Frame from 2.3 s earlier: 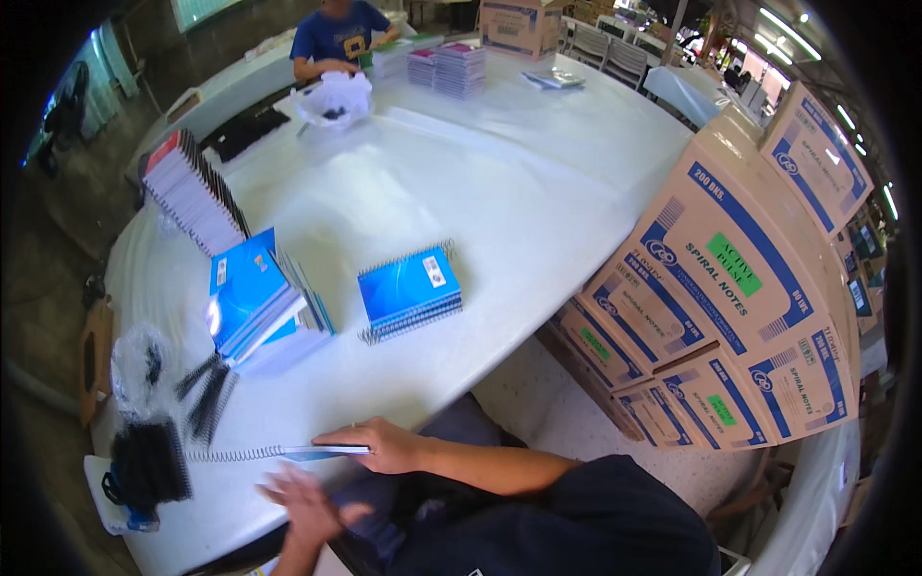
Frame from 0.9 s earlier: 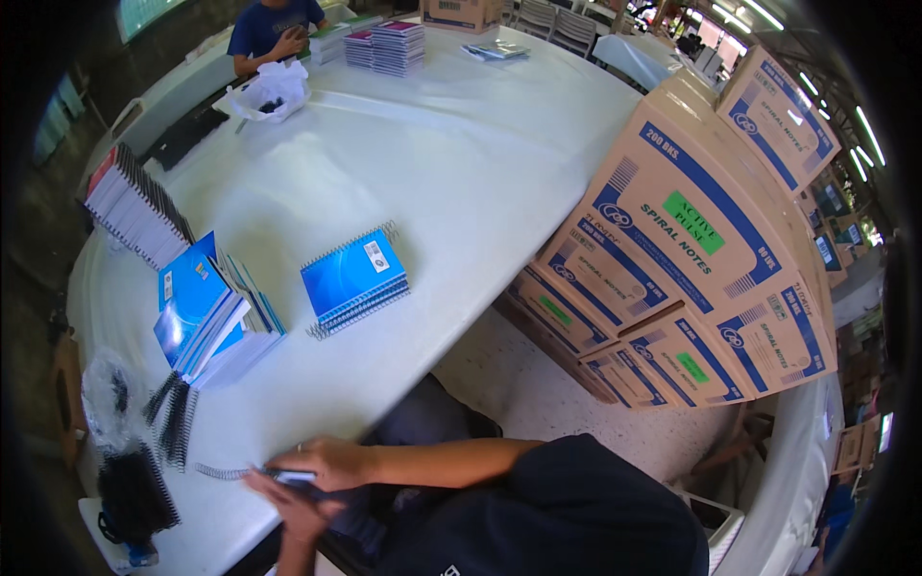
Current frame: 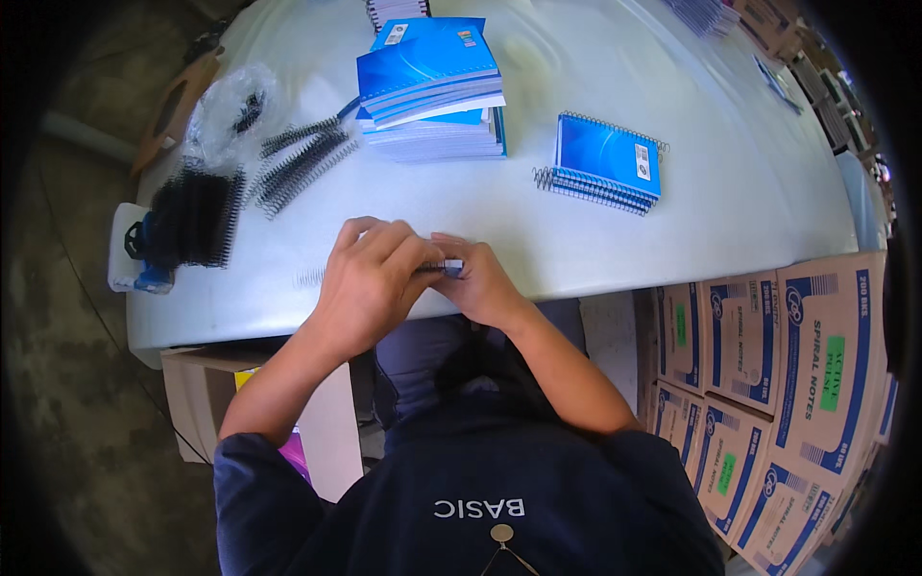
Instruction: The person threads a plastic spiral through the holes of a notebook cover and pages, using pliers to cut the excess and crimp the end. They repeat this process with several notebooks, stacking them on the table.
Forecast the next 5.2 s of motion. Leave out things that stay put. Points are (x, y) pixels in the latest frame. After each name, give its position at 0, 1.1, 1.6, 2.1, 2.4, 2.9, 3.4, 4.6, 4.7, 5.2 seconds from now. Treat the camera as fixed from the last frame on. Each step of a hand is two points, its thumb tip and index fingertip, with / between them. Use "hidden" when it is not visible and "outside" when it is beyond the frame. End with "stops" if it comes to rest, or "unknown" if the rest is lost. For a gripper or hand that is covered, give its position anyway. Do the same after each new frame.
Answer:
blue notebook: (418, 269) (402, 260) (582, 168) (590, 152) (587, 150) (607, 149) stops
blue notebook: (428, 68) (428, 68) (428, 68) (428, 68) (428, 68) (428, 68) (428, 68) (477, 218) stops
black spiral coil: (377, 272) (383, 249) (580, 162) (583, 188) (580, 189) (599, 178) stops
left hand: (418, 280)/(434, 244) (446, 270)/(447, 255) (518, 186)/(521, 143) (541, 147)/(530, 135) (537, 147)/(525, 138) (483, 309)/(495, 302) (485, 374)/(493, 368) (436, 241)/(436, 205) (430, 237)/(436, 206) (351, 171)/(362, 187)
right hand: (425, 272)/(413, 245) (422, 273)/(417, 268) (619, 185)/(625, 164) (634, 164)/(647, 152) (637, 162)/(641, 155) outside outside (487, 222)/(478, 197) (488, 232)/(479, 208) (491, 223)/(477, 197)

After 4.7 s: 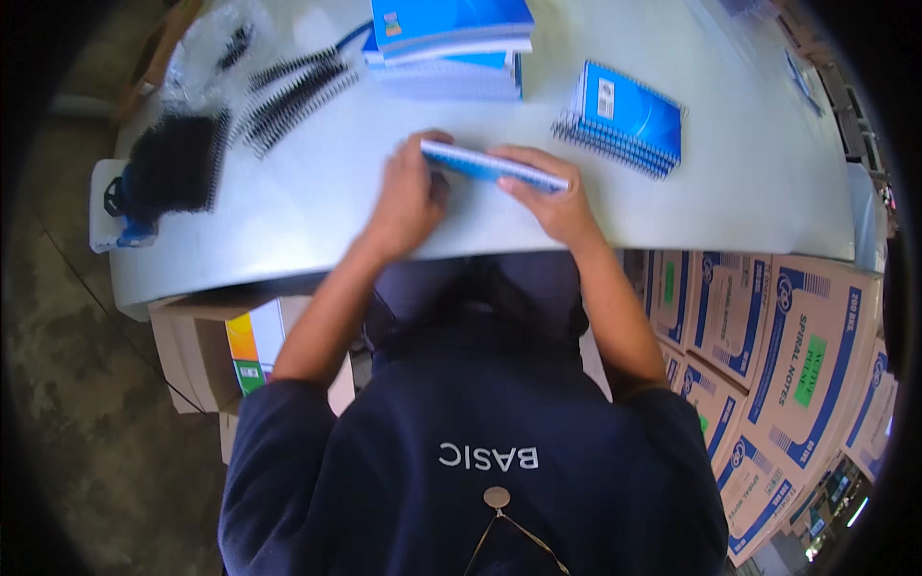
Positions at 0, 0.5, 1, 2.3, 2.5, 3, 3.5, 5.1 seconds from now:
blue notebook: (491, 167) (489, 162) (486, 164) (389, 227) (402, 227) (379, 235) (377, 218) (466, 184)
black spiral coil: hidden (360, 103) (386, 135) (311, 201) (315, 180) (332, 206) (371, 212) (429, 172)
left hand: (435, 177)/(443, 146) (354, 108)/(364, 123) (398, 136)/(394, 145) (358, 240)/(323, 197) (374, 273)/(348, 231) (388, 260)/(325, 195) (401, 252)/(323, 179) (502, 191)/(509, 172)
right hand: (500, 180)/(492, 154) (504, 171)/(491, 142) (501, 176)/(488, 151) (420, 254)/(393, 214) (425, 251)/(403, 210) (423, 258)/(392, 216) (416, 250)/(391, 210) (457, 192)/(460, 170)

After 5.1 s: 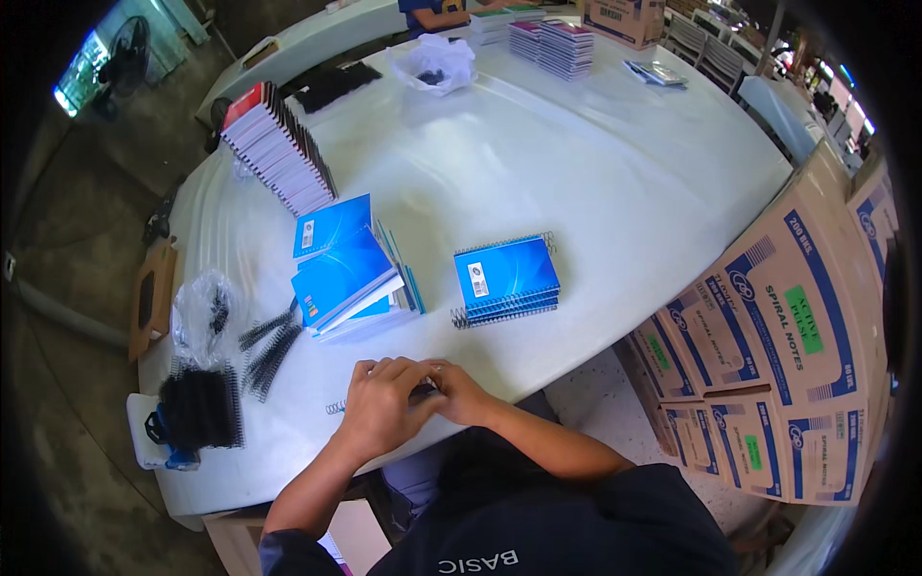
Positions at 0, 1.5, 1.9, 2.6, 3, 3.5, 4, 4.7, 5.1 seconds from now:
blue notebook: (411, 395) (448, 416) (500, 278) (510, 258) (513, 249) stops
blue notebook: (343, 276) (343, 276) (343, 276) (343, 276) (343, 276) (431, 357) (433, 362) (433, 360) (437, 366)
black spiral coil: (377, 399) (446, 380) (510, 231) (509, 231) (513, 222) stops
black spiral coil: hidden hidden hidden hidden hidden hidden (265, 338) (361, 367) (363, 374)
left hand: (429, 394)/(428, 379) (467, 388)/(456, 371) (532, 323)/(500, 283) (471, 265)/(466, 258) (464, 278)/(443, 245) (391, 392)/(386, 366) (277, 340)/(276, 337) (372, 363)/(372, 367) (382, 381)/(376, 363)
right hand: (411, 401)/(407, 383) (453, 404)/(456, 388) (565, 283)/(544, 258) (555, 242)/(550, 238) (574, 247)/(594, 230) (455, 343)/(439, 329) (455, 367)/(438, 347) (450, 363)/(437, 349) (448, 371)/(434, 357)

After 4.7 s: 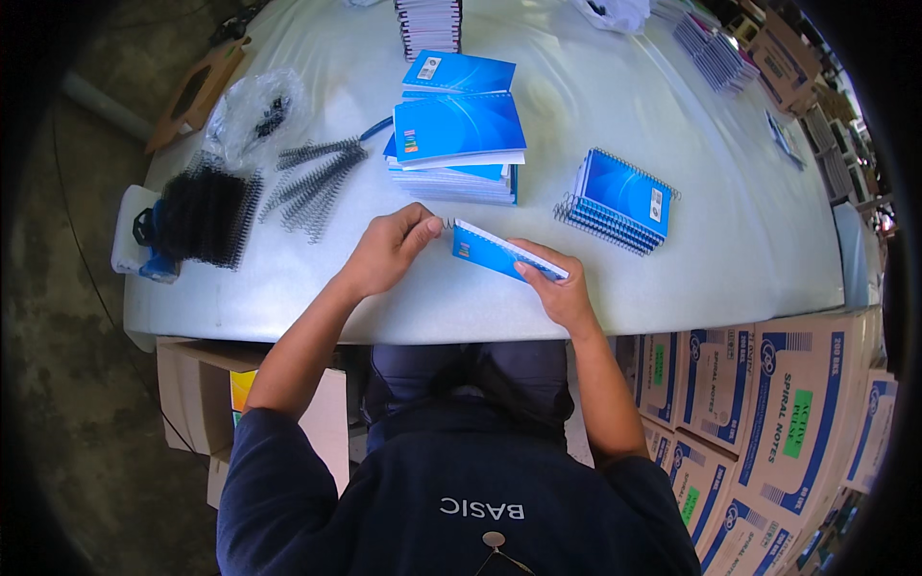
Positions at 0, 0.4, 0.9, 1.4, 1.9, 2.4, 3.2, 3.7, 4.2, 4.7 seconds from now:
blue notebook: (504, 253) (505, 262) (453, 291) (416, 314) (431, 320) (419, 321) (439, 281) (451, 287) (442, 286) (463, 304)
black spiral coil: (421, 226) (421, 234) (387, 246) (350, 270) (370, 271) (367, 284) (424, 270) (422, 274) (413, 276) (428, 290)
left hand: (438, 227)/(431, 232) (441, 250)/(444, 228) (439, 303)/(410, 215) (393, 321)/(330, 249) (420, 348)/(380, 280) (438, 331)/(378, 248) (467, 393)/(460, 323) (478, 310)/(489, 290) (471, 293)/(479, 278) (493, 301)/(500, 275)
right hand: (518, 266)/(510, 246) (510, 274)/(503, 251) (470, 305)/(455, 276) (438, 335)/(416, 303) (443, 333)/(429, 303) (435, 336)/(420, 299) (449, 307)/(451, 271) (456, 296)/(465, 280) (453, 295)/(453, 283) (472, 309)/(472, 288)

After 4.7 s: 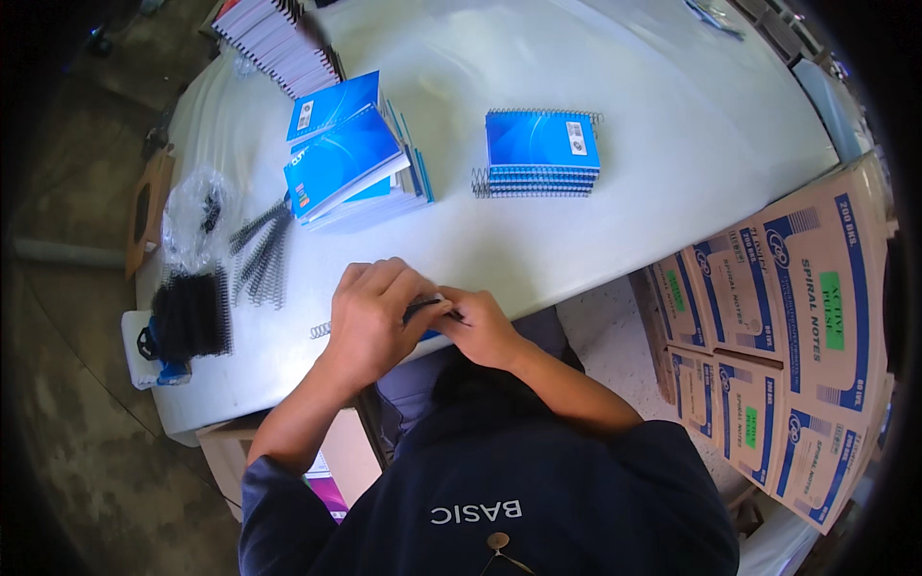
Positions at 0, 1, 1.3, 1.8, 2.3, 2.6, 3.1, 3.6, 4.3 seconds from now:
blue notebook: (408, 320) (542, 140) (534, 140) (539, 155) stops
blue notebook: (341, 161) (341, 161) (341, 161) (341, 161) (332, 177) (346, 189) (373, 209) (394, 255) (406, 287)
black spiral coil: (377, 317) (535, 169) (532, 171) (535, 191) stops
left hand: (431, 308)/(424, 282) (492, 149)/(486, 143) (485, 146)/(475, 128) (487, 163)/(482, 145) (359, 225)/(349, 195) (366, 229)/(359, 207) (338, 241)/(329, 230) (369, 289)/(360, 268) (286, 249)/(271, 246)
right hand: (424, 319)/(419, 299) (598, 158)/(605, 144) (588, 138)/(589, 128) (594, 155)/(590, 146) (535, 228)/(538, 195) (433, 211)/(423, 198) (428, 234)/(431, 197) (431, 240)/(439, 210) (424, 287)/(402, 274)

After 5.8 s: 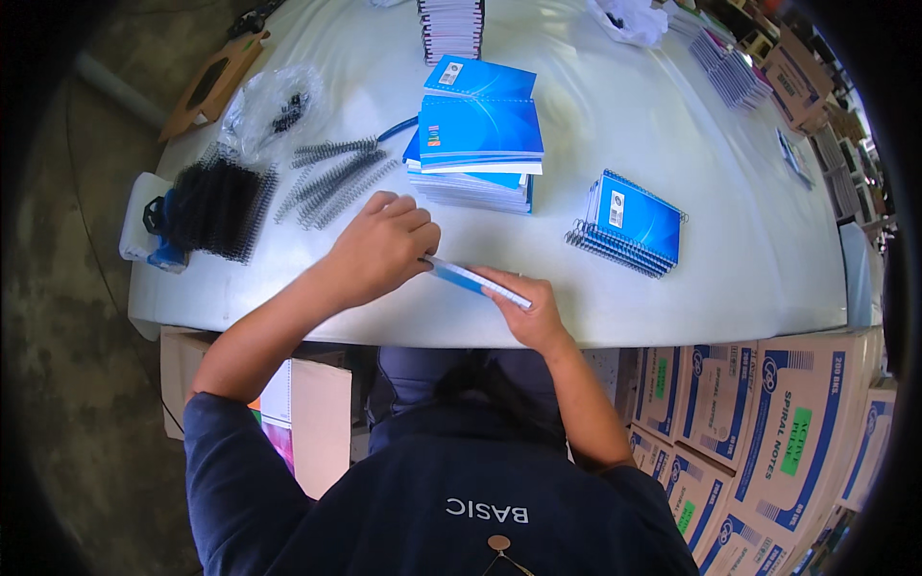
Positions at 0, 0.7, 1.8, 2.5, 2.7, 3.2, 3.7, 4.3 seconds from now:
blue notebook: (473, 282) (452, 330) (419, 296) (451, 286) (455, 282) (451, 276) (625, 146) (628, 208)
black spiral coil: (403, 253) (355, 291) (406, 287) (433, 272) (436, 271) (437, 261) (680, 143) (649, 188)
left hand: (423, 278)/(429, 241) (439, 353)/(377, 258) (436, 382)/(423, 322) (484, 304)/(493, 284) (490, 298)/(499, 275) (491, 300)/(495, 284) (628, 198)/(627, 165) (593, 192)/(583, 183)
right hand: (489, 291)/(477, 269) (472, 336)/(453, 311) (441, 331)/(433, 291) (467, 299)/(461, 279) (462, 296)/(458, 277) (463, 294)/(459, 288) (694, 250)/(696, 225) (683, 233)/(682, 224)

